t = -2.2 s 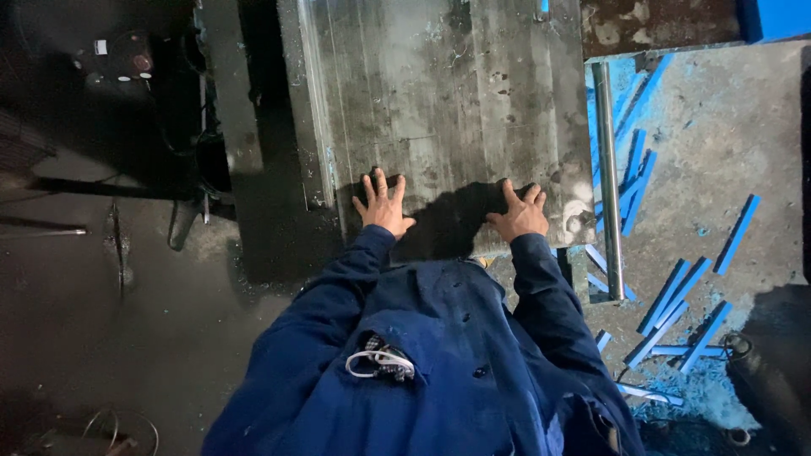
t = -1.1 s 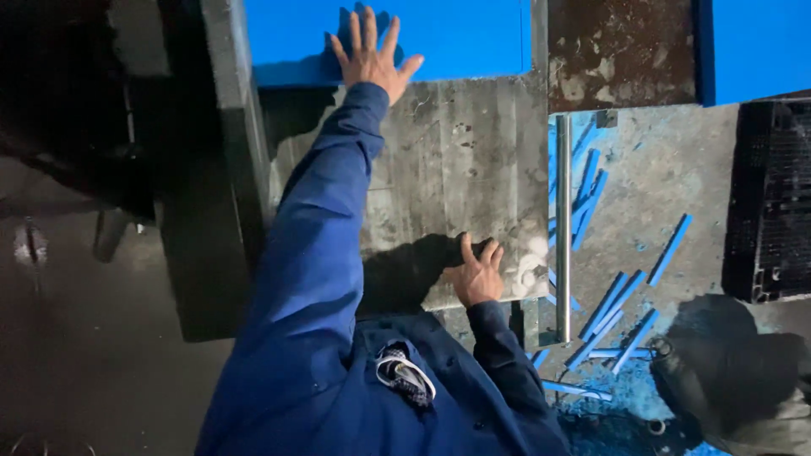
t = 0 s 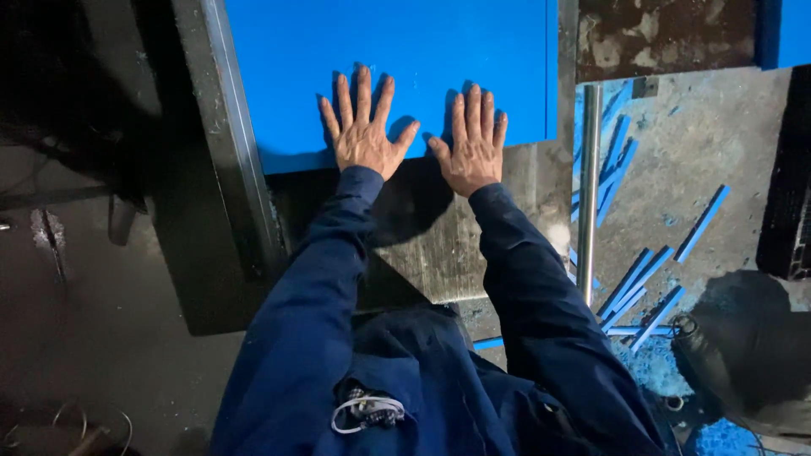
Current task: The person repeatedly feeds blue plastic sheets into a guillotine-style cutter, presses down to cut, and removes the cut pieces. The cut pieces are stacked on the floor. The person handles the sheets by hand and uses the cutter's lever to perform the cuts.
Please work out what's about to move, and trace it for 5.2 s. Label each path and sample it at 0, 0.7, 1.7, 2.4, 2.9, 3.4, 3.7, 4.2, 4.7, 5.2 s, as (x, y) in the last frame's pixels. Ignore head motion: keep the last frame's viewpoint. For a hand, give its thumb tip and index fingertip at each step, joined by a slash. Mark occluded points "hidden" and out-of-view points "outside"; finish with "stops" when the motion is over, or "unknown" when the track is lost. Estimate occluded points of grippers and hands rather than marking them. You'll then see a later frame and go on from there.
square blue plastic sheet: (390, 76) (459, 218) (447, 247) (780, 250) outside outside outside hidden hidden hidden
left hand: (416, 125)/(390, 78) (431, 276)/(409, 240) (308, 292)/(274, 285) (459, 239)/(446, 272) (703, 56)/(661, 58) (588, 298)/(582, 292) (534, 337)/(534, 320) (519, 389)/(518, 372) outside outside
right hand: (429, 140)/(461, 97) (551, 121)/(565, 116) (496, 286)/(489, 275) (716, 276)/(706, 269) (726, 258)/(716, 252) outside outside outside outside outside

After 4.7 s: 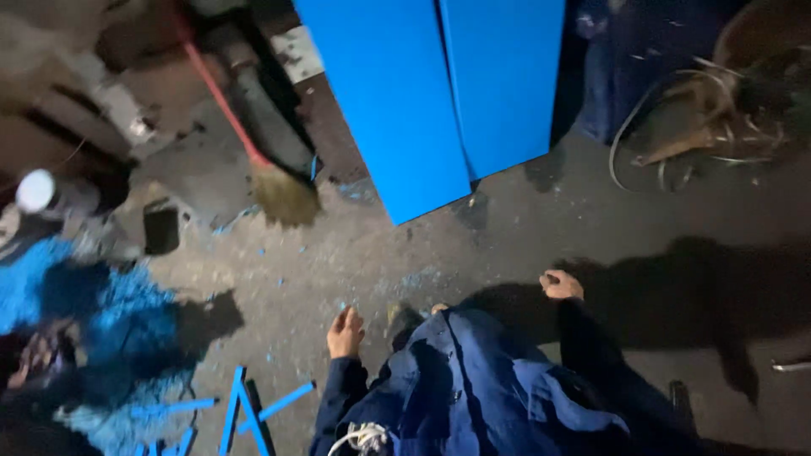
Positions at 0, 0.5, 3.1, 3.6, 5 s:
long blue plastic sheet: (387, 101) (387, 101) (444, 111) outside outside
left hand: (350, 313)/(349, 310) (372, 103)/(372, 112) (421, 13)/(412, 9) outside outside
right hand: (539, 283)/(547, 280) (538, 281)/(539, 286) (709, 15)/outside outside outside

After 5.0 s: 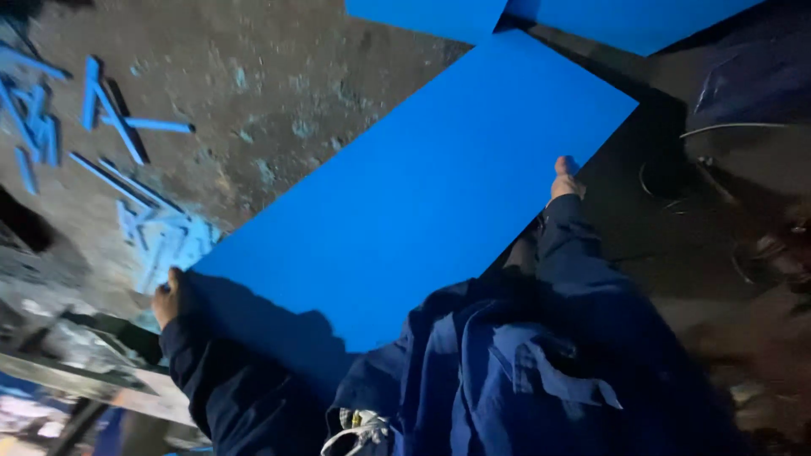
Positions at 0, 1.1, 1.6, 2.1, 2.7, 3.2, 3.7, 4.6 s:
long blue plastic sheet: (405, 215) (649, 311) outside outside outside outside outside outside
left hand: (159, 278)/(153, 286) (454, 172)/(434, 181) (613, 167)/(589, 178) (625, 145)/(607, 158) (705, 180)/(697, 199) outside outside outside
right hand: (545, 162)/(538, 176) outside outside outside outside outside outside outside

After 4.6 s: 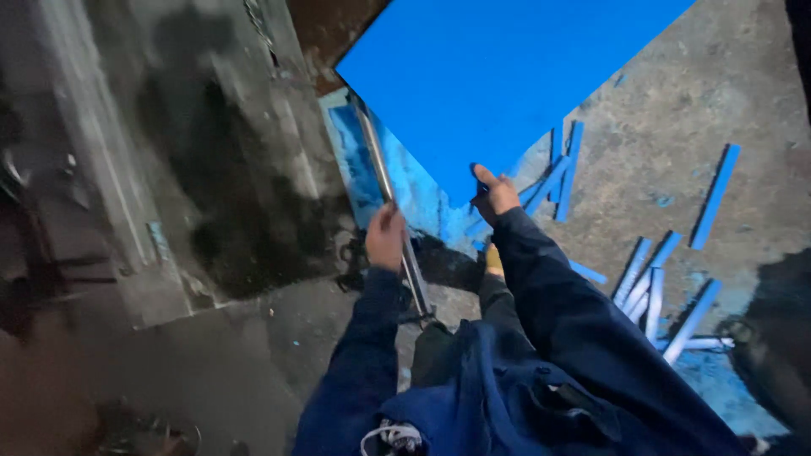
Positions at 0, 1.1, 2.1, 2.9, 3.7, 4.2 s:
long blue plastic sheet: (494, 63) (305, 83) stops
left hand: (396, 216)/(390, 207) (204, 330)/(205, 323) (134, 252)/(118, 253) (126, 242)/(109, 247) stops
right hand: (479, 164)/(477, 162) (463, 338)/(457, 344) (374, 333)/(390, 329) (347, 309)/(374, 305) (353, 315)/(385, 302) (357, 316)/(388, 301)

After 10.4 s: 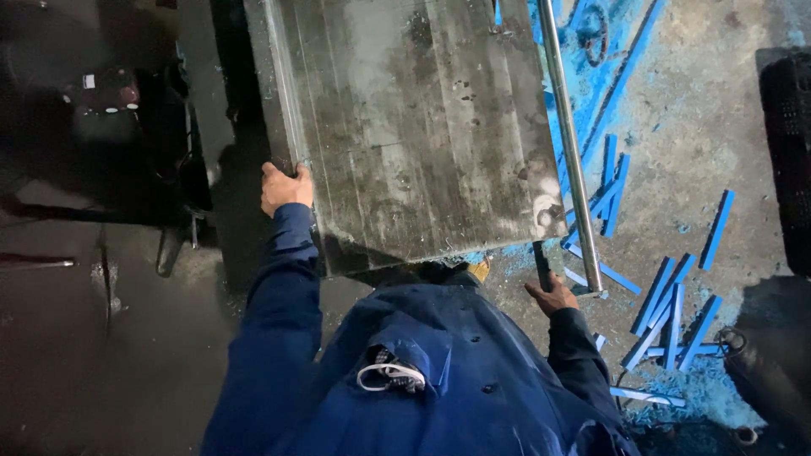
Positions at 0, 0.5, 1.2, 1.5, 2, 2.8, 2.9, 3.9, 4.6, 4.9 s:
left hand: (301, 165)/(272, 170) (301, 164)/(271, 167) (409, 212)/(386, 168) (410, 216)/(389, 167) (412, 215)/(396, 162) (411, 215)/(391, 165) (411, 215)/(391, 165) (411, 216)/(390, 165) (411, 215)/(392, 164) (426, 134)/(397, 100)
right hand: (525, 286)/(549, 272) (528, 283)/(548, 273) (464, 211)/(478, 164) (458, 212)/(458, 166) (455, 219)/(460, 167) (458, 224)/(467, 181) (459, 224)/(467, 181) (460, 223)/(466, 179) (448, 206)/(463, 160) (448, 209)/(462, 161)

